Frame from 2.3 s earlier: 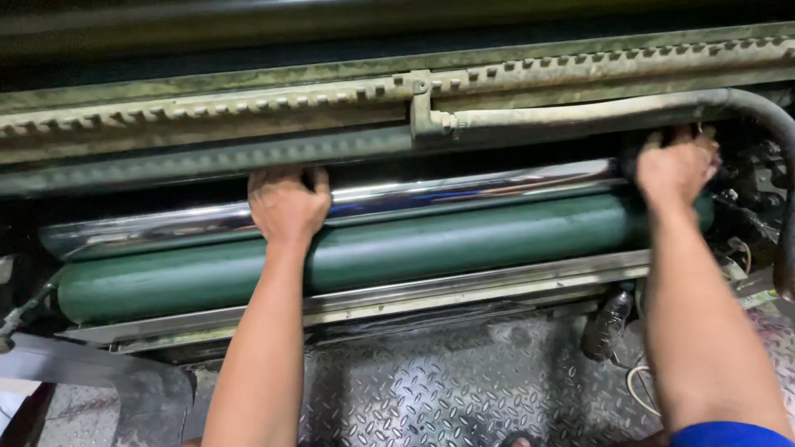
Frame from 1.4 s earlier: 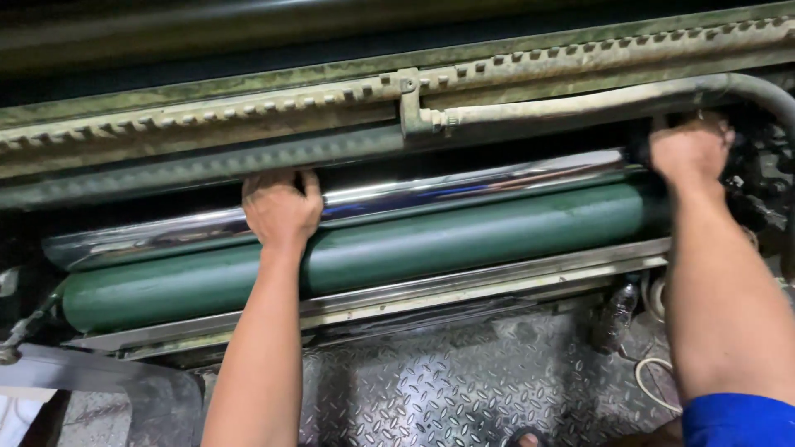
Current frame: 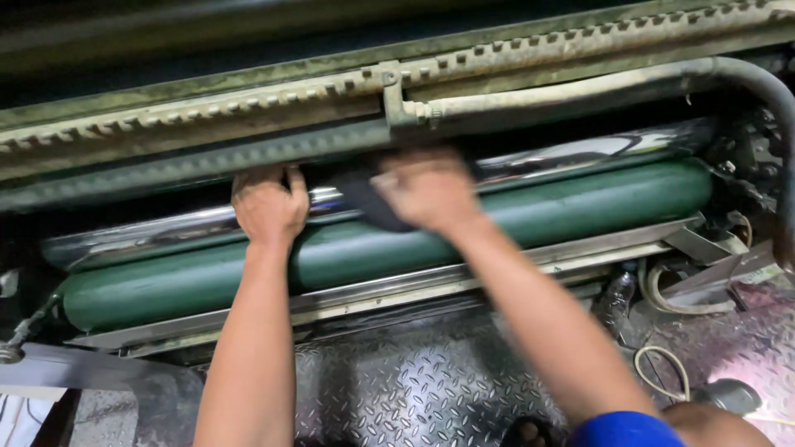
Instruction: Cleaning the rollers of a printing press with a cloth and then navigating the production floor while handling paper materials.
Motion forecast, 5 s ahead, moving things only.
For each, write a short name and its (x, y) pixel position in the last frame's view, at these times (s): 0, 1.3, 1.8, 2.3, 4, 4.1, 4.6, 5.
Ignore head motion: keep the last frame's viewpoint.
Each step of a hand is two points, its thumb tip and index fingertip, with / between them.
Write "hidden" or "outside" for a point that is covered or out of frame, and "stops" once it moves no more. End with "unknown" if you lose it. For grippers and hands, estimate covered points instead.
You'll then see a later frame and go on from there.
black cleaning cloth: (391, 192) (667, 132) (369, 190) (651, 146) hidden hidden (391, 196) (624, 123)
left hand: (292, 167)/(286, 161) (294, 169)/(286, 167) (304, 170)/(295, 163) (302, 162)/(292, 160) (286, 166)/(272, 167) (286, 165)/(273, 162) (274, 165)/(260, 153) (262, 142)/(248, 141)
right hand: (378, 186)/(386, 167) (643, 121)/(657, 111) (350, 180)/(364, 155) (653, 110)/(682, 100) unknown

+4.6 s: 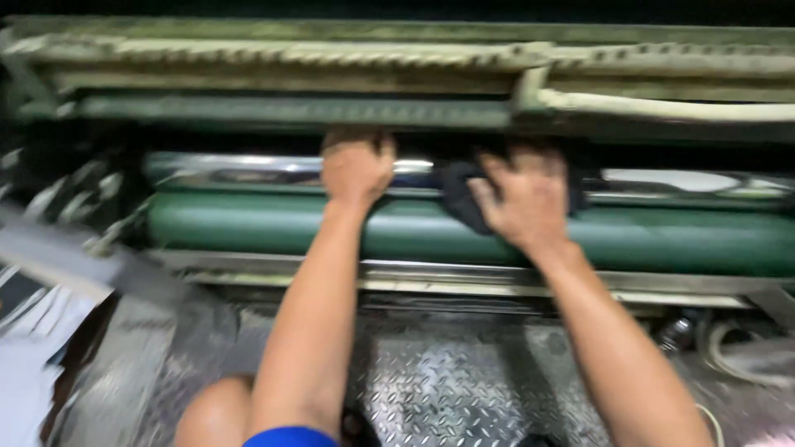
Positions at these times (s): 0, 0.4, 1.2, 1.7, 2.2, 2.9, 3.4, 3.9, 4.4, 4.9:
black cleaning cloth: (497, 192) (781, 176) (558, 167) outside (504, 224) (728, 229) (782, 219) (472, 197) (580, 193) (672, 202)
left hand: (389, 134)/(378, 120) (387, 109)/(372, 105) (388, 105)/(375, 102) (384, 106)/(371, 101) (391, 114)/(379, 110) (385, 110)/(371, 108) (374, 107)/(364, 104) (384, 117)/(371, 110) (387, 137)/(374, 128) (384, 134)/(371, 124)
right hand: (481, 181)/(493, 151) outside (517, 138)/(536, 137) outside (439, 217)/(461, 203) (711, 210)/(745, 206) (761, 205)/(781, 197) (426, 224)/(436, 198) (506, 159)/(534, 156) (598, 162)/(631, 149)

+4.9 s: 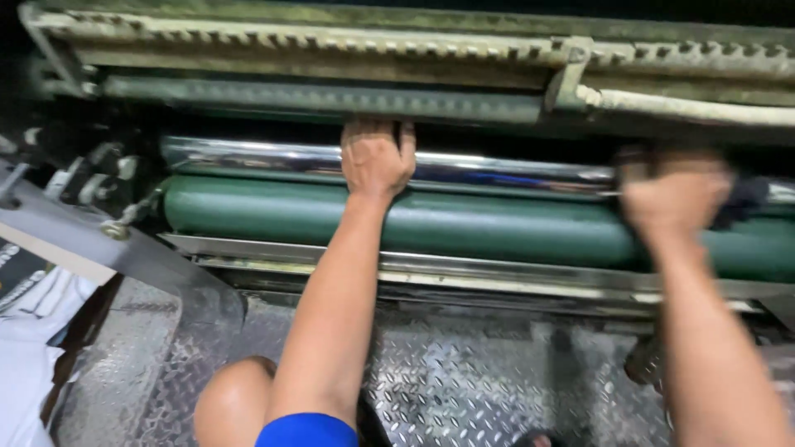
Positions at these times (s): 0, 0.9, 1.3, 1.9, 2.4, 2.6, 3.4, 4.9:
black cleaning cloth: (708, 196) (689, 184) (622, 177) (442, 171) (505, 157) (405, 134) (216, 116) (325, 151)
left hand: (410, 126)/(395, 115) (409, 127)/(396, 120) (413, 129)/(397, 122) (378, 131)/(367, 120) (488, 140)/(443, 102) (381, 105)/(346, 73) (194, 67)/(145, 46) (307, 96)/(269, 71)
right hand: (632, 155)/(666, 141) (649, 158)/(688, 151) (583, 151)/(637, 133) (588, 168)/(604, 156) (586, 158)/(603, 153) (603, 160)/(611, 152) (588, 160)/(608, 154) (590, 169)/(605, 163)

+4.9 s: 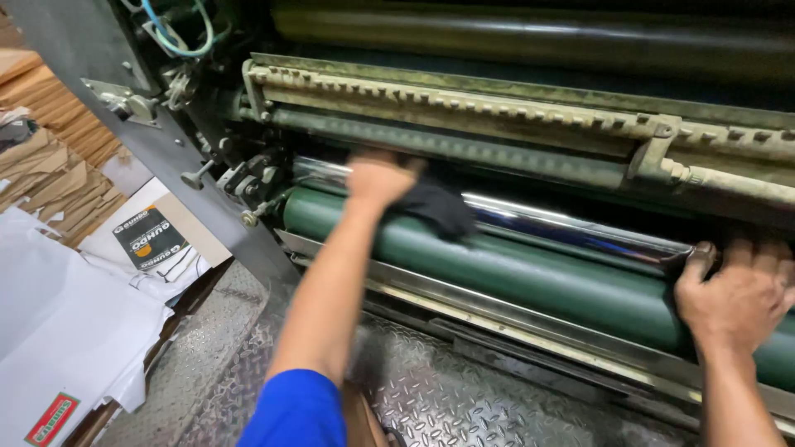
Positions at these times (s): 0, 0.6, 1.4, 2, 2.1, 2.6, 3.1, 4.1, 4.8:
black cleaning cloth: (429, 205) (366, 167) (373, 169) (400, 197) (464, 219) (444, 207) (374, 204) (360, 208) (341, 194)
left hand: (422, 160)/(398, 139) (358, 141)/(335, 125) (373, 151)/(340, 133) (389, 170)/(363, 153) (452, 183)/(428, 154) (435, 175)/(413, 156) (375, 211)/(349, 172) (358, 225)/(331, 190) (348, 196)/(322, 180)
right hand: (707, 266)/(730, 263) (714, 258)/(735, 266) (718, 264)/(742, 264) (700, 254)/(723, 252) (703, 254)/(723, 249) (707, 258)/(721, 250) (701, 257)/(720, 256) (726, 252)/(722, 254) (721, 250)/(725, 244)

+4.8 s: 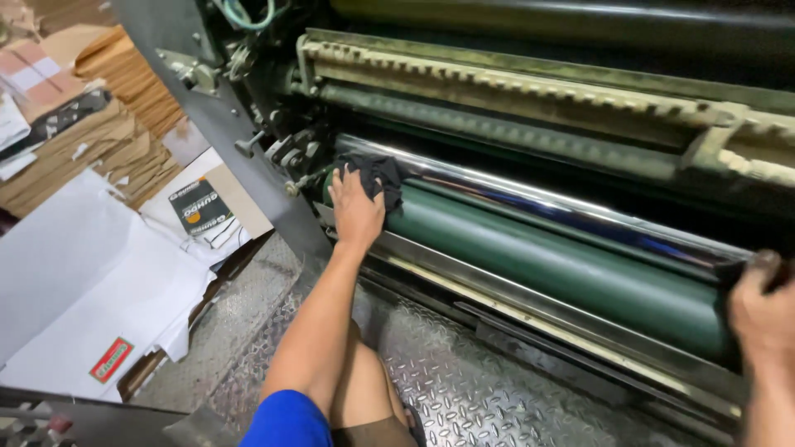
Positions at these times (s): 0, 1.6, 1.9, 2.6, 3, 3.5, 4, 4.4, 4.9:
black cleaning cloth: (373, 180) (433, 192) (462, 183) (420, 157) (390, 153) (387, 156) (688, 269) (704, 298) (644, 264)
left hand: (380, 183)/(355, 165) (432, 203)/(415, 186) (460, 206)/(440, 168) (418, 172)/(403, 149) (392, 162)/(377, 148) (396, 161)/(374, 144) (710, 297)/(739, 236) (622, 264)/(642, 222) (582, 216)/(588, 176)

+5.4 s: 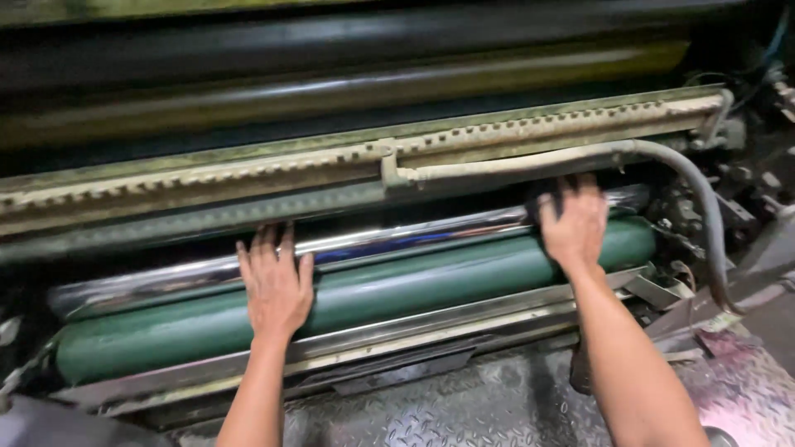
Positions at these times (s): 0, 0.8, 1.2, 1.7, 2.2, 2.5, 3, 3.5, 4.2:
black cleaning cloth: (559, 205) (603, 203) (383, 284) (585, 238) (475, 257) (578, 220) (392, 276) (535, 232) (474, 268)
left hand: (311, 255)/(289, 224) (311, 250)/(285, 220) (310, 251)/(289, 223) (313, 254)/(280, 224) (295, 251)/(268, 227) (300, 249)/(266, 227) (285, 250)/(261, 234) (280, 250)/(248, 240) (241, 310)/(214, 286)
right hand: (534, 200)/(556, 176) (574, 200)/(596, 179) (368, 301)/(360, 274) (560, 232)/(568, 223) (457, 283)/(453, 252) (551, 238)/(560, 221) (384, 307)/(367, 273) (516, 249)/(521, 230) (464, 292)/(457, 268)

